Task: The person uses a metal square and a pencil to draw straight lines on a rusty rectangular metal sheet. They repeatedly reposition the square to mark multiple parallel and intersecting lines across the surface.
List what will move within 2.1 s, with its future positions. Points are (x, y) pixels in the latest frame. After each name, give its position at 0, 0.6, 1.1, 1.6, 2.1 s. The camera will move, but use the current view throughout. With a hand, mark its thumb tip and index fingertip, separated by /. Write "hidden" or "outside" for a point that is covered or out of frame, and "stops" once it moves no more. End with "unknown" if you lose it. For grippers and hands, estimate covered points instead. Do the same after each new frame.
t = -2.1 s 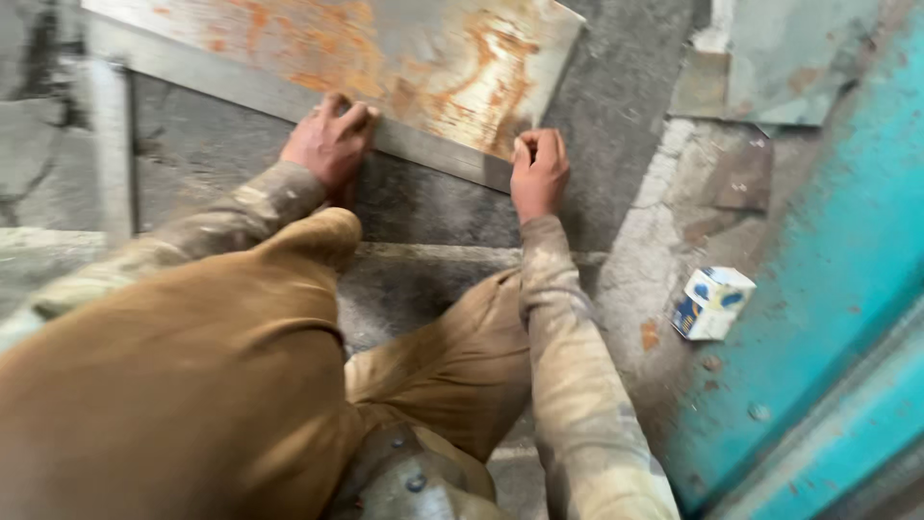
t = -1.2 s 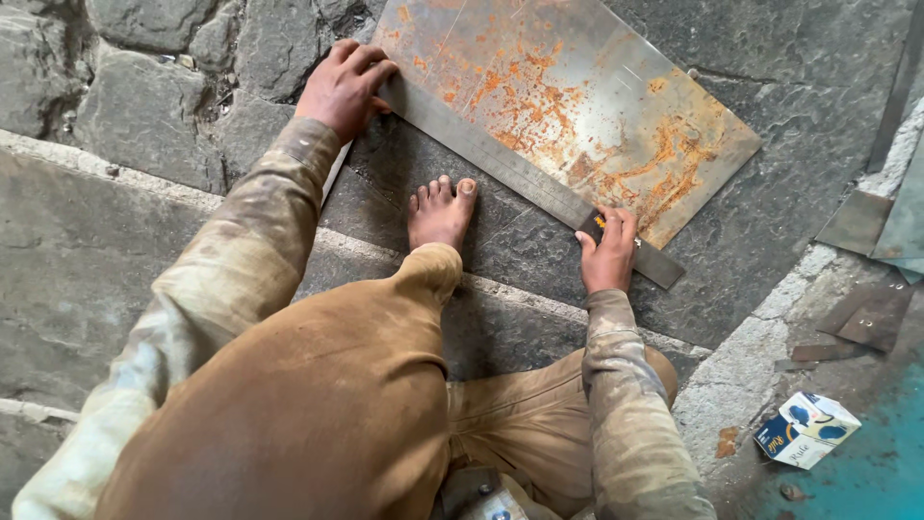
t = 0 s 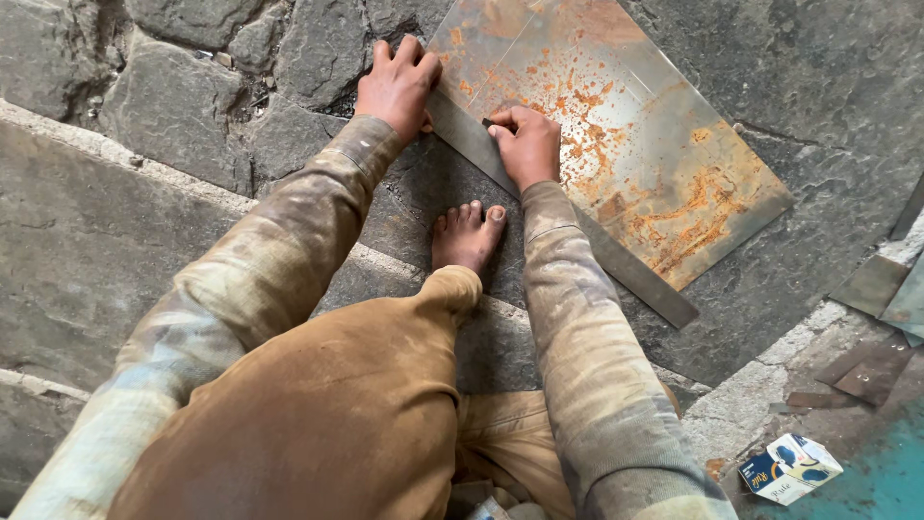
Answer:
rusty rectangular metal sheet: (599, 130) (599, 130) (599, 130) (573, 116) (483, 149)
L-shaped metal square: (513, 176) (522, 189) (546, 175) (699, 145) (686, 139)
small yellow and black pencil: (492, 124) (579, 101) hidden hidden hidden
left hand: (420, 123)/(431, 72) (417, 124)/(420, 68) (422, 78)/(427, 21) (450, 55)/outside (354, 237)/(317, 227)
right hand: (492, 130)/(495, 119) (570, 110)/(575, 106) (573, 262)/(617, 225) (644, 282)/(692, 254) (636, 276)/(681, 248)

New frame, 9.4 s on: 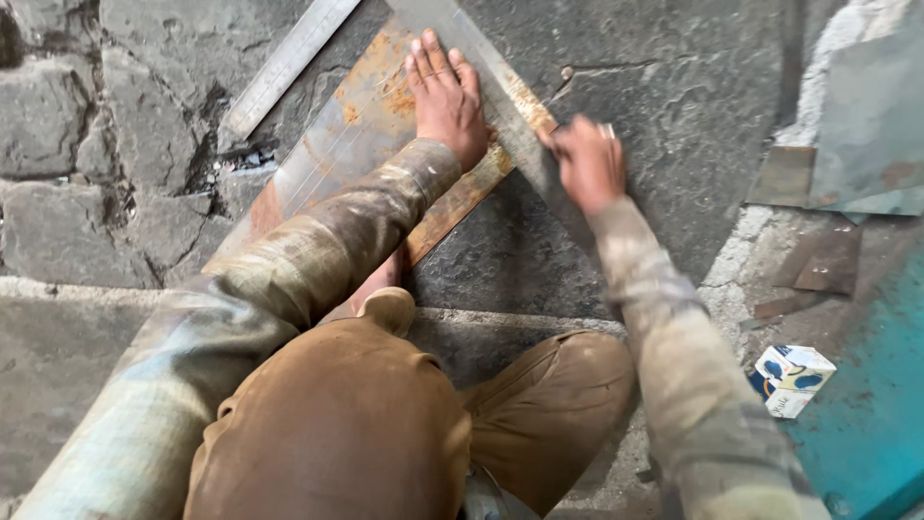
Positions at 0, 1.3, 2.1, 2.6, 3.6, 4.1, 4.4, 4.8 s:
rusty rectangular metal sheet: (368, 152) (456, 98) (493, 105) stops
L-shaped metal square: (498, 113) (484, 98) (442, 150) (453, 155) (445, 148) (453, 150) stops
small yellow and black pencil: (549, 140) (580, 203) hidden hidden hidden hidden hidden hidden
left hand: (484, 116)/(450, 48) (351, 192)/(352, 199) (361, 123)/(366, 71) (358, 115)/(365, 79) (368, 99)/(373, 66) (362, 101)/(359, 74) (365, 101)/(357, 77) (369, 102)/(374, 68)
right hand: (547, 131)/(538, 130) (562, 225)/(582, 187) (523, 240)/(539, 198) (522, 226)/(540, 191) (516, 230)/(534, 196) (520, 227)/(538, 196) stops

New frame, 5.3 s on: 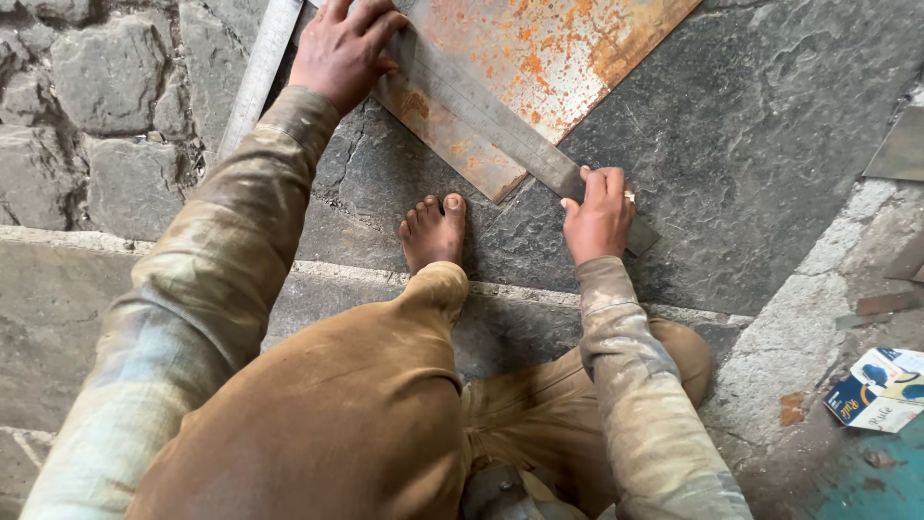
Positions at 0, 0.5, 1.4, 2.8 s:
L-shaped metal square: (484, 116) (486, 111) (487, 111) (462, 89)
left hand: (397, 67)/(398, 17) (401, 67)/(398, 19) (435, 102)/(410, 9) (485, 118)/(400, 41)
right hand: (563, 204)/(582, 173) (566, 203)/(588, 170) (570, 206)/(593, 175) (517, 97)/(501, 93)

